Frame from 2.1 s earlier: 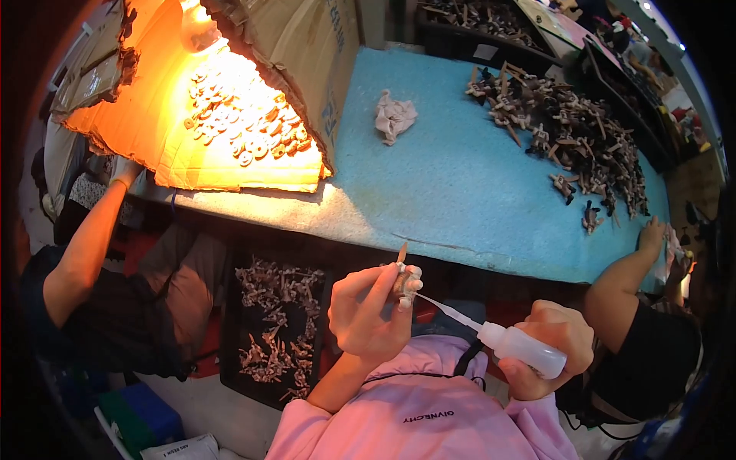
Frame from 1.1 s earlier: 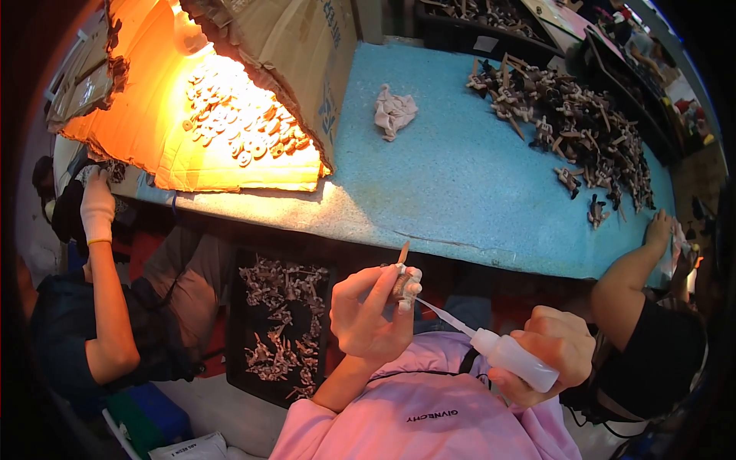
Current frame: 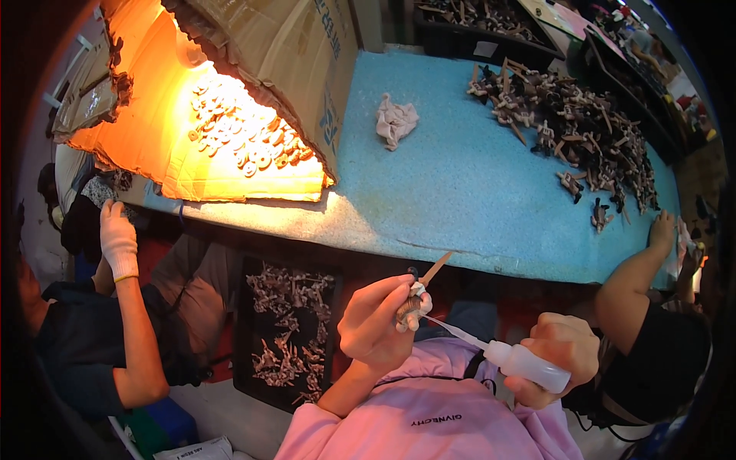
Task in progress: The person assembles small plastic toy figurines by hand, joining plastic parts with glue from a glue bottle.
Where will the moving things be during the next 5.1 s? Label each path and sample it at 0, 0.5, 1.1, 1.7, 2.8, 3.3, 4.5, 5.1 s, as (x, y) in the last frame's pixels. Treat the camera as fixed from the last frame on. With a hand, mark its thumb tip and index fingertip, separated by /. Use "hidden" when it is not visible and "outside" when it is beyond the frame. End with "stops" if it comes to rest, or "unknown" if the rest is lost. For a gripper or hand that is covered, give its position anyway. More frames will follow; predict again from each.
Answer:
toy figurine with sword: (413, 305) (407, 306) (401, 307) (401, 308) (402, 304) (402, 305) (399, 295) (379, 298)
white glue bottle: (527, 366) (515, 377) (510, 380) (509, 375) (503, 376) (499, 370) (540, 229) (506, 170)
left hand: (417, 304)/(405, 283) (414, 304)/(401, 287) (409, 311)/(396, 288) (415, 312)/(396, 290) (415, 307)/(396, 285) (411, 311)/(398, 287) (399, 295)/(384, 279) (381, 298)/(367, 283)
right hand: (493, 379)/(523, 348) (484, 399)/(519, 357) (477, 399)/(517, 358) (479, 395)/(517, 353) (471, 398)/(508, 356) (465, 382)/(500, 353) (534, 238)/(539, 208) (499, 185)/(507, 162)

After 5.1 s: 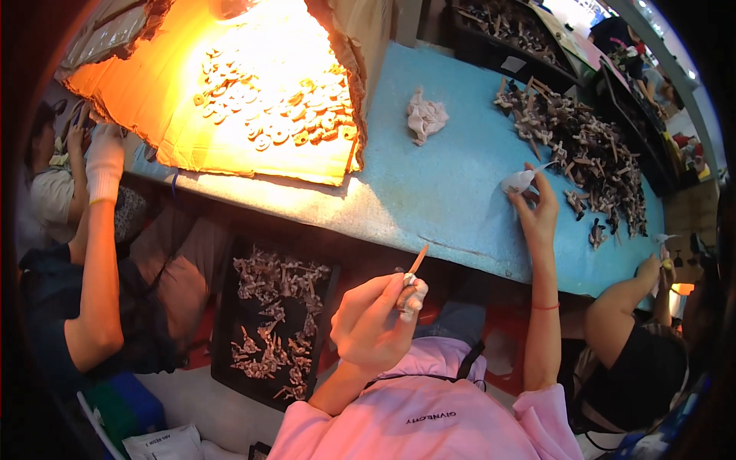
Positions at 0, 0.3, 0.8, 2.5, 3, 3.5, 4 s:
toy figurine with sword: (411, 294) (382, 295) (321, 319) (267, 325) (351, 309) (406, 301) (476, 277)
small gray plastic ring part: hidden hidden hidden hidden (459, 202) (500, 239) (551, 292)
left hand: (410, 295)/(402, 279) (393, 302)/(378, 282) (333, 324)/(316, 305) (280, 331)/(272, 317) (357, 317)/(356, 304) (406, 313)/(407, 292) (468, 280)/(477, 260)
right hand: (511, 194)/(521, 174) (522, 209)/(521, 190) (310, 158)/(309, 159) (363, 159)/(362, 158) (469, 196)/(466, 186) (485, 229)/(486, 216) (554, 295)/(549, 286)

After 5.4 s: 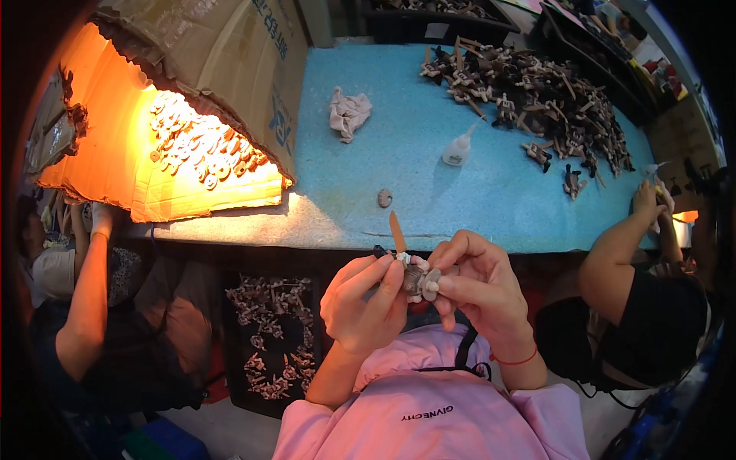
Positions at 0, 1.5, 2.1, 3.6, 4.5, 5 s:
toy figurine with sword: (411, 275) (410, 281) (429, 294) (447, 299) (426, 270) (444, 275)
small gray plastic ring part: (430, 283) (421, 297) (437, 311) hidden (409, 278) (428, 272)
left hand: (390, 278)/(400, 261) (402, 306)/(390, 254) (422, 315)/(421, 266) (432, 322)/(450, 271) (400, 273)/(428, 240) (401, 269)/(450, 270)
right hand: (443, 282)/(440, 268) (429, 304)/(433, 287) (450, 315)/(452, 291) (462, 312)/(447, 254) (473, 278)/(478, 236) (458, 296)/(469, 262)

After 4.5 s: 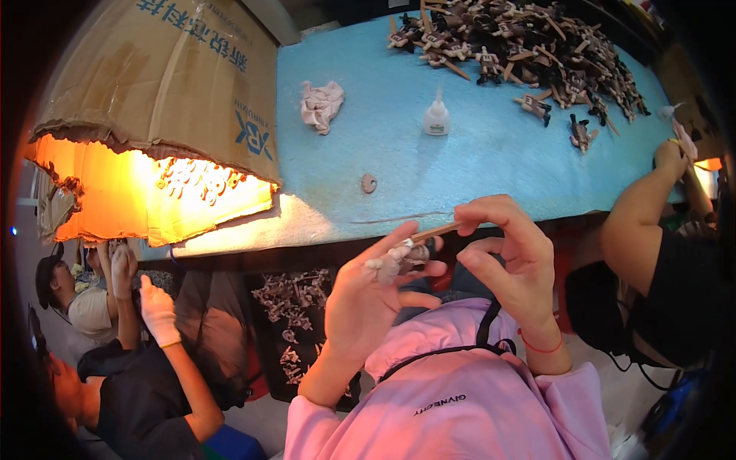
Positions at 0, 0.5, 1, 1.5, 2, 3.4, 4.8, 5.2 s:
toy figurine with sword: (403, 258) (422, 261) (431, 267) (429, 277) (428, 282) (446, 295) (443, 251) (450, 243)
small gray plastic ring part: (385, 268) (403, 260) (416, 264) (412, 272) (411, 279) (442, 308) hidden hidden
left hand: (371, 265)/(408, 222) (379, 258)/(430, 254) (399, 275)/(386, 244) (408, 281)/(413, 255) (402, 290)/(406, 267) (448, 329)/(455, 263) (456, 287)/(443, 242) (465, 279)/(453, 231)
right hand: (458, 260)/(456, 213) (441, 282)/(443, 245) (451, 281)/(458, 259) (447, 292)/(457, 273) (443, 299)/(452, 280) (450, 295)/(463, 291) (467, 260)/(459, 210) (475, 252)/(465, 206)

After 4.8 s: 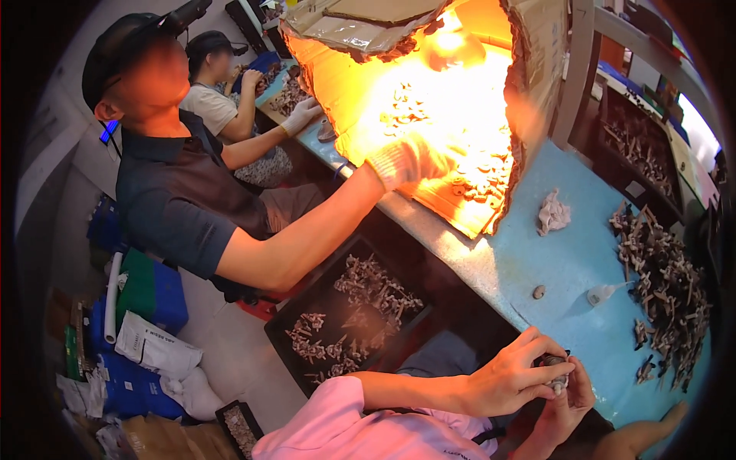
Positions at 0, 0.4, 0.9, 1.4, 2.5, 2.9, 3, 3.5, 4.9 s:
toy figurine with sword: (554, 373) (559, 371) (561, 374) (560, 375) (559, 379) (556, 381) (556, 382) (557, 391) (547, 374)
left hand: (545, 397)/(573, 367) (551, 397)/(578, 366) (552, 397)/(579, 368) (553, 400)/(578, 369) (550, 403)/(577, 372) (548, 405)/(575, 375) (546, 406)/(573, 374) (544, 404)/(570, 379) (542, 387)/(556, 362)

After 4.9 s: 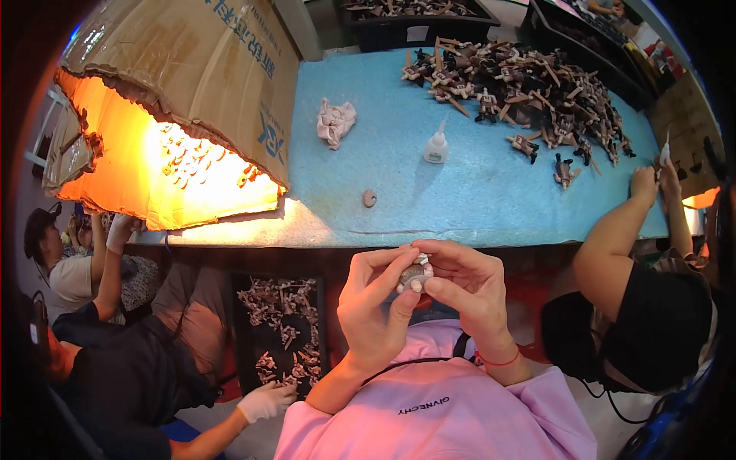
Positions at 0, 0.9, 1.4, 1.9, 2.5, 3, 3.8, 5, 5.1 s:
toy figurine with sword: (415, 274) (421, 270) (422, 282) (426, 282) (418, 293) (422, 258) outside hidden hidden
small gray plastic ring part: (413, 278) (404, 265) (403, 279) (412, 278) (400, 287) hidden hidden hidden hidden
left hand: (420, 289)/(414, 255) (375, 264)/(422, 257) (371, 268)/(426, 271) (377, 270)/(437, 279) (375, 288)/(429, 293) (378, 282)/(418, 259) (353, 300)/(366, 278) (370, 270)/(382, 261) (384, 281)/(396, 276)
right hand: (426, 290)/(419, 242) (436, 283)/(446, 266) (438, 307)/(441, 267) (444, 296)/(454, 286) (431, 324)/(436, 288) (438, 281)/(439, 250) outside (509, 149)/(510, 143) (514, 139)/(514, 132)

